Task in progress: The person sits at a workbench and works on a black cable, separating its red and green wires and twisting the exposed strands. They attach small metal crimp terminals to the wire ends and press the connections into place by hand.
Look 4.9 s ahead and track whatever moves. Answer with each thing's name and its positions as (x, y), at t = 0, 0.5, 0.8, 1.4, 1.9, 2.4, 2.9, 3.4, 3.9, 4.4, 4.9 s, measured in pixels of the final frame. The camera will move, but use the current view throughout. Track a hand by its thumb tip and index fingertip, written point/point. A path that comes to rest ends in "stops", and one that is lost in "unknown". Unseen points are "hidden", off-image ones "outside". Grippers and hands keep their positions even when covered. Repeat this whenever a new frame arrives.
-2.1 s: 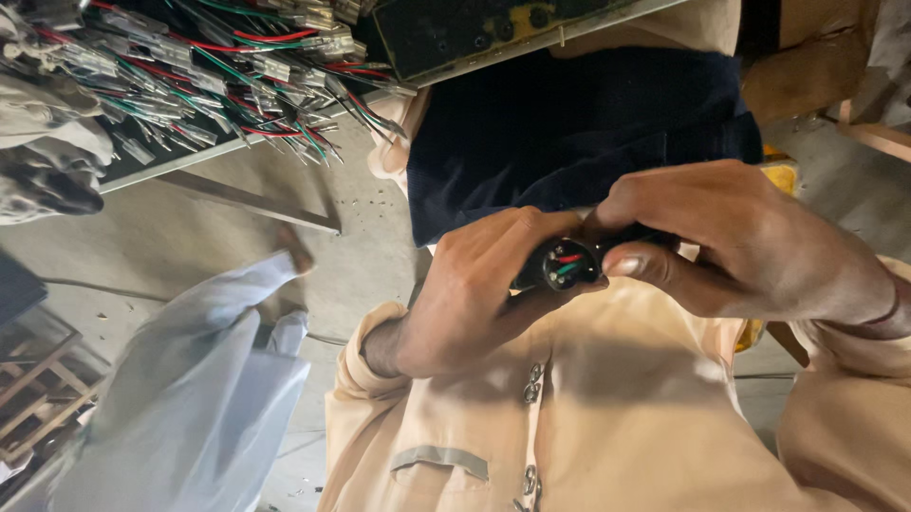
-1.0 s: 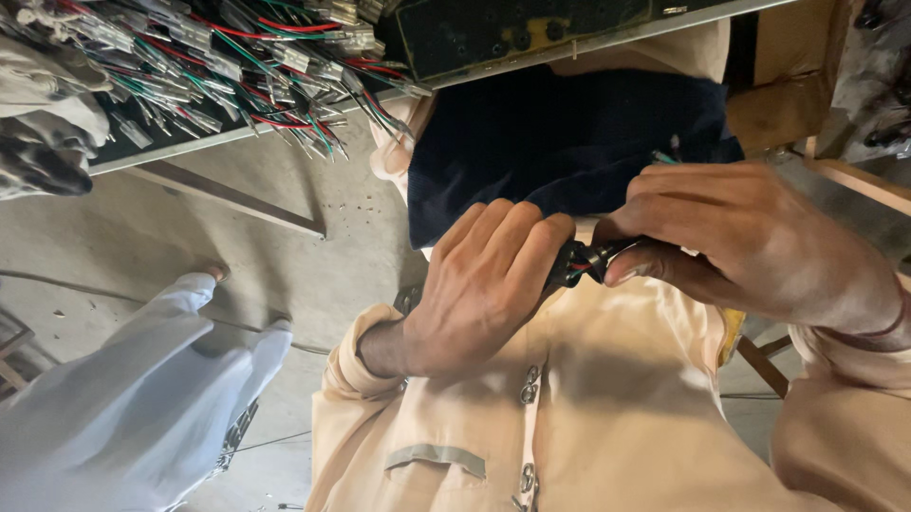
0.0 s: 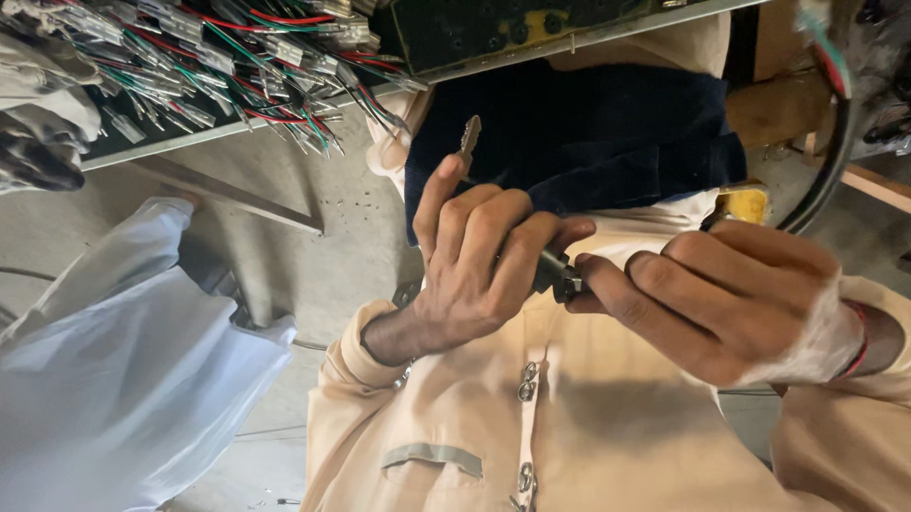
black key switch with attached cable: (557, 274) (550, 251) (542, 238) (565, 252) (567, 242) (587, 269) (610, 256) (610, 268) (604, 257) (602, 268) (615, 267)
left hand: (581, 219)/(544, 213) (582, 192)/(534, 191) (537, 187)/(524, 185) (539, 218)/(535, 206) (509, 234)/(539, 189) (527, 214)/(566, 209) (566, 268)/(608, 208) (557, 276)/(599, 234) (546, 242)/(583, 213) (575, 263)/(585, 221) (571, 266)/(603, 224)
right hand: (590, 296)/(602, 259) (587, 276)/(598, 256) (576, 244)/(588, 231) (614, 220)/(617, 221) (602, 263)/(625, 233) (622, 256)/(650, 241) (637, 269)/(637, 236) (682, 303)/(655, 260) (678, 278)/(657, 230) (675, 280)/(646, 230) (664, 289)/(644, 235)

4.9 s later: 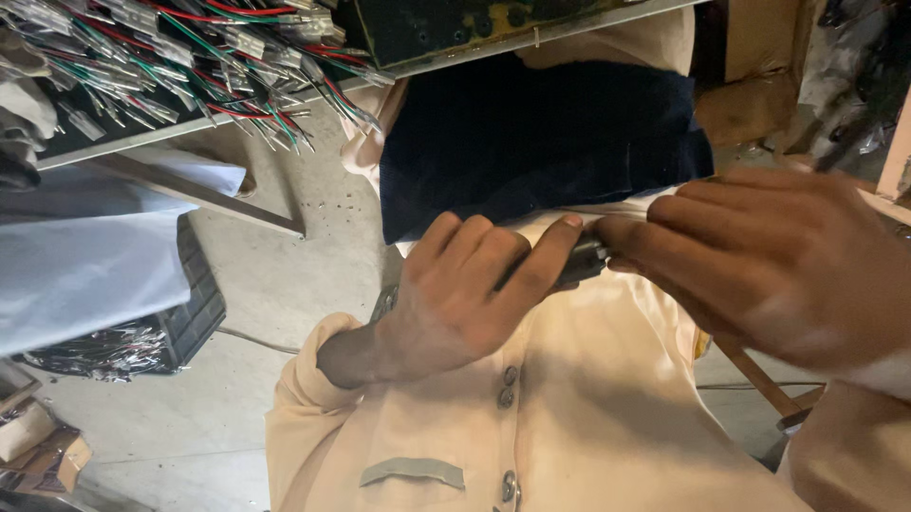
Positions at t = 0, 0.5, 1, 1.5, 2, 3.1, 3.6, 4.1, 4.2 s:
black key switch with attached cable: (584, 259) (576, 257) (594, 282) (607, 272) (598, 284) (563, 226) (582, 212) (561, 244) (559, 233)
left hand: (541, 259)/(569, 215) (571, 295)/(567, 216) (585, 298)/(585, 241) (552, 267)/(592, 224) (560, 271)/(591, 236) (597, 240)/(574, 206) (572, 229)/(591, 199) (546, 213)/(575, 213) (552, 189)/(567, 188)
right hand: (633, 280)/(613, 228) (633, 240)/(583, 232) (659, 259)/(619, 245) (673, 280)/(639, 233) (681, 299)/(623, 244) (667, 241)/(659, 169) (670, 200)/(602, 172) outside outside

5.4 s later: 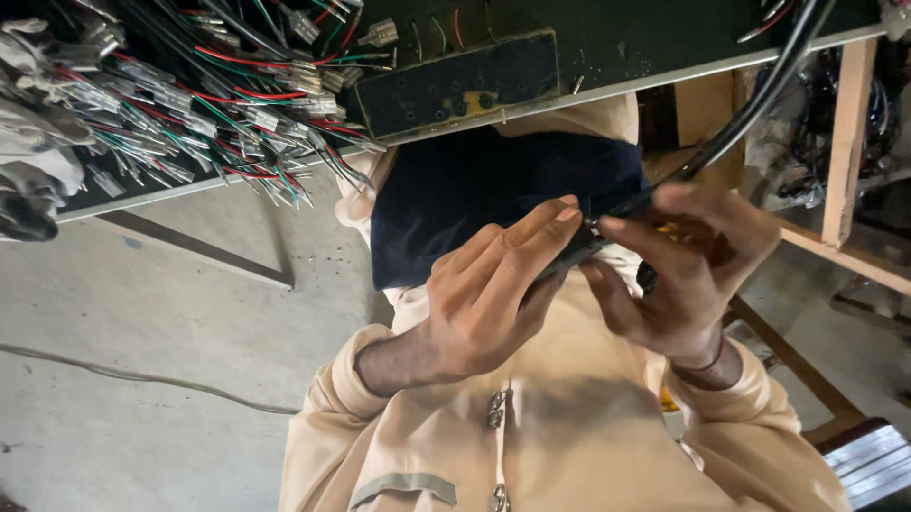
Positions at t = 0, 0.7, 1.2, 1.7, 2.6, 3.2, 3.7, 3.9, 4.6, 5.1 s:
black key switch with attached cable: (578, 246) (585, 290) (584, 292) (572, 285) (536, 292) (561, 256) (561, 281) (558, 276) (578, 260) (559, 243)
left hand: (555, 254)/(561, 208) (554, 279)/(573, 251) (539, 293)/(576, 256) (535, 286)/(553, 253) (543, 322)/(536, 264) (577, 281)/(574, 228) (583, 312)/(578, 252) (581, 307)/(574, 250) (592, 299)/(592, 231) (574, 278)/(572, 223)
right hand: (591, 248)/(620, 214) (646, 285)/(616, 244) (640, 284)/(616, 258) (624, 251)/(586, 246) (610, 282)/(583, 265) (596, 273)/(608, 239) (595, 281)/(607, 268) (585, 274)/(600, 262) (612, 268)/(628, 244) (613, 253)/(596, 216)

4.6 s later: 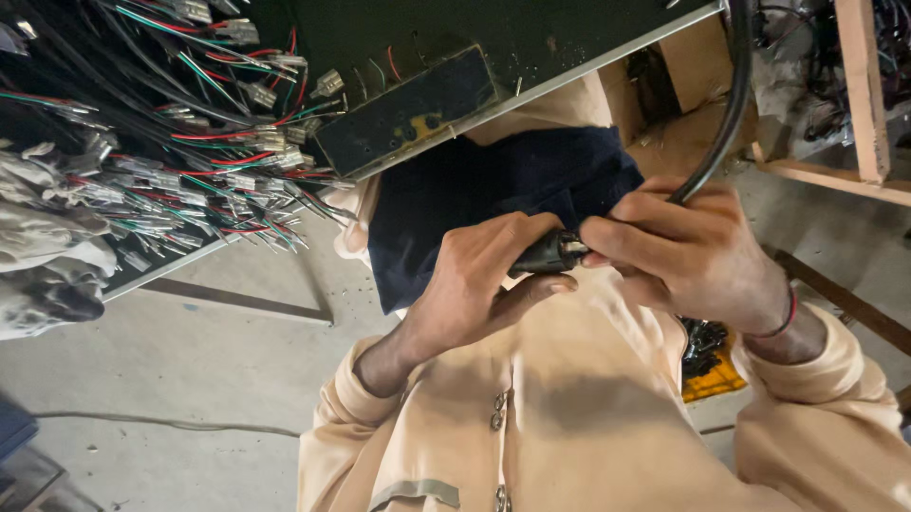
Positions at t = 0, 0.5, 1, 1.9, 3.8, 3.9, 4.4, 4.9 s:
black key switch with attached cable: (549, 253) (531, 240) (536, 242) (534, 261) (458, 251) (468, 242) (466, 235) (452, 231)
left hand: (570, 288)/(551, 223) (546, 271)/(532, 219) (556, 263)/(537, 225) (558, 282)/(533, 234) (487, 279)/(461, 206) (493, 266)/(471, 198) (477, 260)/(458, 213) (454, 254)/(448, 211)
right hand: (588, 254)/(593, 228) (591, 239)/(565, 206) (591, 243)/(571, 219) (571, 255)/(562, 234) unknown

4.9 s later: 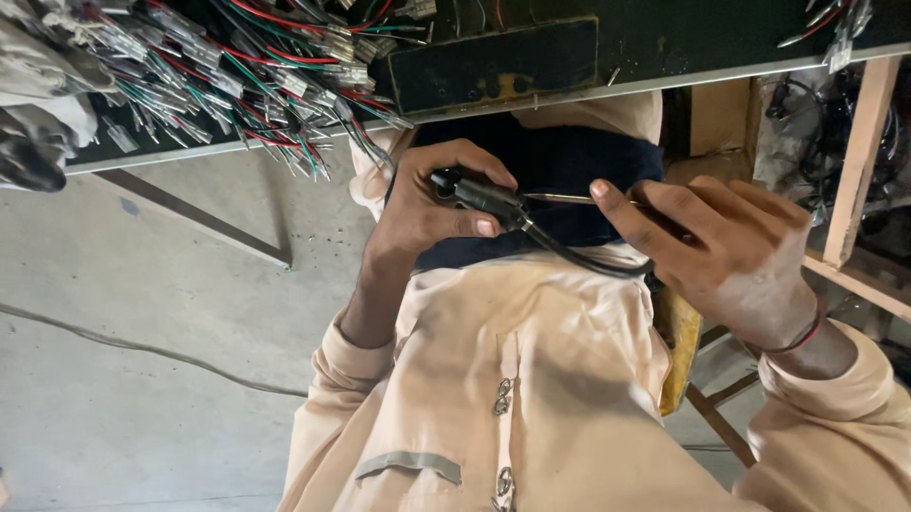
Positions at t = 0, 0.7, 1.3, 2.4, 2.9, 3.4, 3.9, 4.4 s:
black key switch with attached cable: (498, 205) (495, 205) (495, 210) (476, 206) (484, 207) (489, 216) (493, 240) (496, 230)
thin metal screwdriver: (598, 201) (588, 218) (587, 222) (568, 231) (566, 238) (564, 236) (549, 234) (567, 217)
left hand: (496, 229)/(499, 183) (496, 235)/(494, 178) (500, 238)/(480, 187) (473, 234)/(461, 175) (482, 234)/(467, 178) (499, 232)/(468, 198) (496, 206)/(484, 206) (494, 188)/(486, 197)
right hand: (667, 211)/(598, 190) (650, 240)/(595, 205) (645, 242)/(596, 211) (626, 248)/(574, 215) (622, 259)/(571, 219) (617, 248)/(570, 220) (645, 228)/(566, 211) (632, 203)/(559, 212)

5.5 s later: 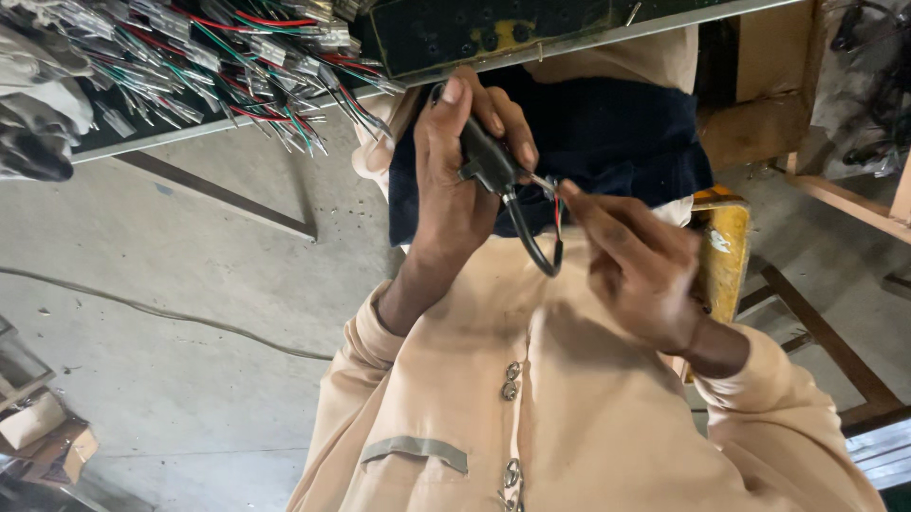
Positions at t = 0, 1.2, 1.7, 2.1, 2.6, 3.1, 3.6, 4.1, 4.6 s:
black key switch with attached cable: (492, 164) (498, 148) (503, 141) (482, 120) (497, 144) (472, 124) (466, 121) (471, 123) (474, 115)
thin metal screwdriver: (561, 196) (552, 179) (555, 169) (525, 142) (552, 160) (520, 139) (514, 139) (516, 146) (528, 170)
left hand: (438, 83)/(483, 127) (453, 77)/(484, 111) (465, 70)/(497, 112) (423, 64)/(465, 99) (465, 70)/(495, 114) (405, 89)/(445, 102) (398, 73)/(446, 98) (406, 65)/(444, 94) (414, 46)/(453, 79)
right hand: (605, 218)/(576, 181) (594, 221)/(562, 175) (617, 218)/(561, 164) (580, 192)/(528, 133) (626, 180)/(557, 153) (578, 200)/(527, 133) (569, 183)/(518, 126) (557, 187)/(520, 130) (534, 187)/(520, 140)

